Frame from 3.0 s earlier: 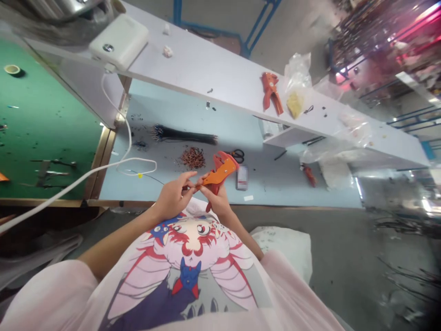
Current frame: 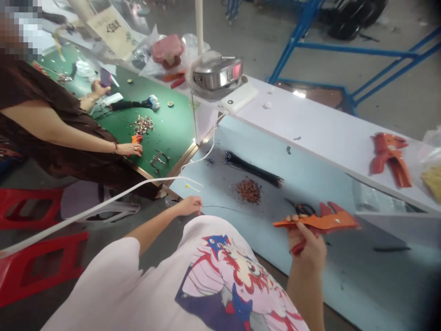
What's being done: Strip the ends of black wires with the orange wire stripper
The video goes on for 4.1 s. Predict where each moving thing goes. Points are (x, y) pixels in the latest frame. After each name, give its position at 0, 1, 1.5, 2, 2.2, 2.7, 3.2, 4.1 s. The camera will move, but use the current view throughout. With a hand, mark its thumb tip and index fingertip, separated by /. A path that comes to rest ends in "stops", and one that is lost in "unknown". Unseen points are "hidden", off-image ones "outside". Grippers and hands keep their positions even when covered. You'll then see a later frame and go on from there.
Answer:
orange wire stripper: (324, 222) (266, 215) (288, 211) (258, 215) (244, 219) (239, 221) (253, 217) (252, 215)
thin black wire: (234, 211) (250, 214) (241, 211) (237, 207) (234, 183) (254, 190) (239, 187) (205, 205)
left hand: (201, 208)/(201, 210) (233, 220)/(234, 218) (214, 214)/(215, 214) (229, 204)/(231, 204) (253, 196)/(253, 199) (259, 189)/(257, 191) (248, 183)/(243, 179) (234, 208)/(237, 209)
right hand: (297, 223)/(302, 218) (256, 226)/(255, 209) (276, 218)/(276, 205) (243, 229)/(242, 214) (233, 238)/(229, 219) (231, 243)/(226, 226) (240, 235)/(240, 215) (239, 225)/(236, 214)

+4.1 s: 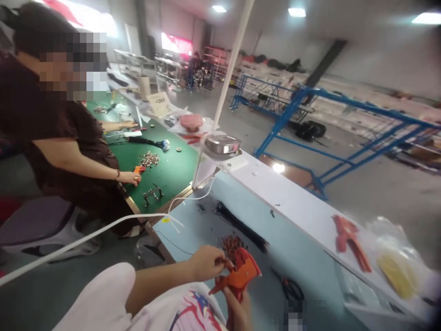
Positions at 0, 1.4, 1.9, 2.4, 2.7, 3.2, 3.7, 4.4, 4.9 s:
orange wire stripper: (239, 277) (261, 298) (276, 302) (267, 293) (265, 295) (262, 293) (261, 291) (259, 294) (256, 286)
thin black wire: (193, 255) (224, 254) (232, 253) (228, 254) (227, 254) (227, 256) (226, 255) (225, 258) (221, 255)
left hand: (222, 265)/(224, 266) (237, 263)/(237, 263) (237, 262)/(237, 260) (238, 260)/(238, 260) (238, 262)/(238, 263) (238, 262)/(239, 264) (236, 262)/(238, 263) stops
right hand: (225, 287)/(223, 272) (256, 323)/(241, 296) (265, 326)/(251, 299) (264, 320)/(247, 295) (262, 324)/(245, 300) (255, 320)/(244, 303) (251, 316)/(243, 302) (250, 319)/(241, 307) (249, 309)/(242, 306)

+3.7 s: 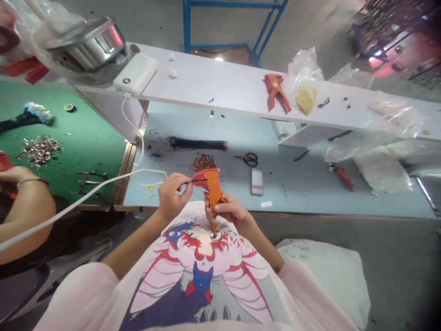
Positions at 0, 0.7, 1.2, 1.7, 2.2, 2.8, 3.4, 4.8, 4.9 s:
orange wire stripper: (214, 190) (214, 192) (211, 189) (210, 186) (210, 182) (209, 180) (227, 181) stops
thin black wire: (179, 186) (180, 189) (176, 188) (153, 202) (163, 188) (182, 179) (176, 189) (184, 197) (164, 194)
left hand: (191, 184)/(192, 183) (191, 186)/(193, 186) (190, 184)/(192, 185) (180, 184)/(181, 183) (188, 175)/(190, 174) (191, 175)/(192, 177) (185, 186)/(187, 186) (191, 199)/(192, 200) (177, 192)/(178, 192)

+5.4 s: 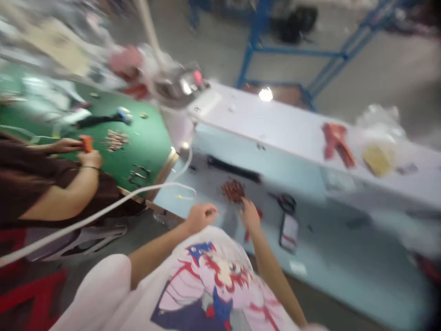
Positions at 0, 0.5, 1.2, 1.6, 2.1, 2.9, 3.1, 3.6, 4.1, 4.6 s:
orange wire stripper: (256, 219) (256, 219) (258, 216) (257, 217) (260, 222) (261, 215) (258, 218) (249, 219) (246, 222) (247, 222)
thin black wire: (207, 212) (218, 212) (200, 210) (212, 218) (213, 212) (221, 216) (212, 204) (212, 202) (214, 205) (216, 206)
left hand: (217, 216)/(218, 217) (224, 212)/(226, 211) (210, 213)/(208, 213) (222, 223)/(221, 222) (223, 217)/(223, 216) (230, 218)/(232, 219) (224, 204)/(224, 204) (226, 204)/(225, 203) (226, 206)/(227, 206) (227, 207)/(229, 207)
right hand: (243, 211)/(240, 201) (222, 216)/(219, 210) (251, 219)/(254, 216) (245, 224)/(260, 219) (259, 222)/(255, 223) (247, 219)/(249, 214) (245, 229)/(252, 217) (247, 234)/(240, 220) (249, 236)/(236, 229) (249, 238)/(237, 231)

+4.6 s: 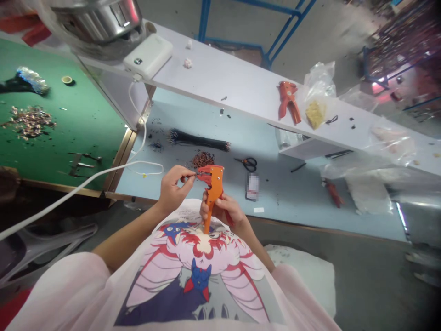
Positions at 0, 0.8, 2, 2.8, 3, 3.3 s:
orange wire stripper: (214, 188) (213, 187) (212, 186) (212, 186) (212, 185) (212, 176)
thin black wire: (181, 178) (174, 179) (188, 188) (189, 189) (190, 189) (191, 179)
left hand: (193, 177)/(195, 176) (185, 177)/(187, 178) (201, 187)/(205, 188) (202, 187)/(206, 187) (202, 187)/(206, 186) (200, 179)/(202, 178)
right hand: (216, 200)/(205, 198) (214, 204)/(204, 197) (213, 201)/(206, 198) (209, 199)/(206, 199) (209, 199)/(208, 202) (209, 179)/(210, 186)

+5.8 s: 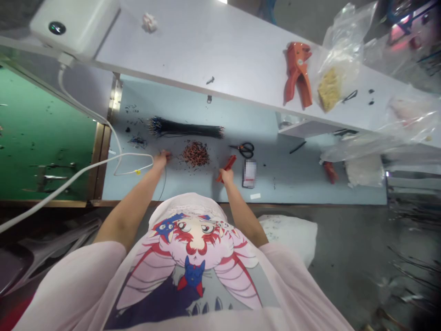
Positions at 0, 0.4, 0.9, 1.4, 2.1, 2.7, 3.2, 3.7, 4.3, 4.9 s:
orange wire stripper: (227, 166) (219, 169) (207, 171) (206, 184) (204, 187) (217, 189) (217, 209) (214, 213) (213, 211) (213, 208)
thin black wire: (165, 179) (157, 180) (176, 188) (181, 203) (181, 204) (184, 205) (164, 203) (166, 205) stops
left hand: (166, 149)/(171, 153) (151, 153)/(160, 160) (183, 183)/(184, 187) (194, 201)/(193, 200) (194, 204)/(193, 203) (196, 204)/(198, 205) (177, 200)/(180, 197) (180, 203)/(181, 201) stops
right hand: (220, 166)/(220, 168) (212, 173)/(214, 174) (199, 180)/(202, 174) (195, 201)/(199, 193) (196, 203)/(197, 196) (202, 206)/(204, 196) (215, 236)/(207, 220) (210, 243)/(203, 226) (206, 238)/(205, 228) (204, 233)/(206, 230)

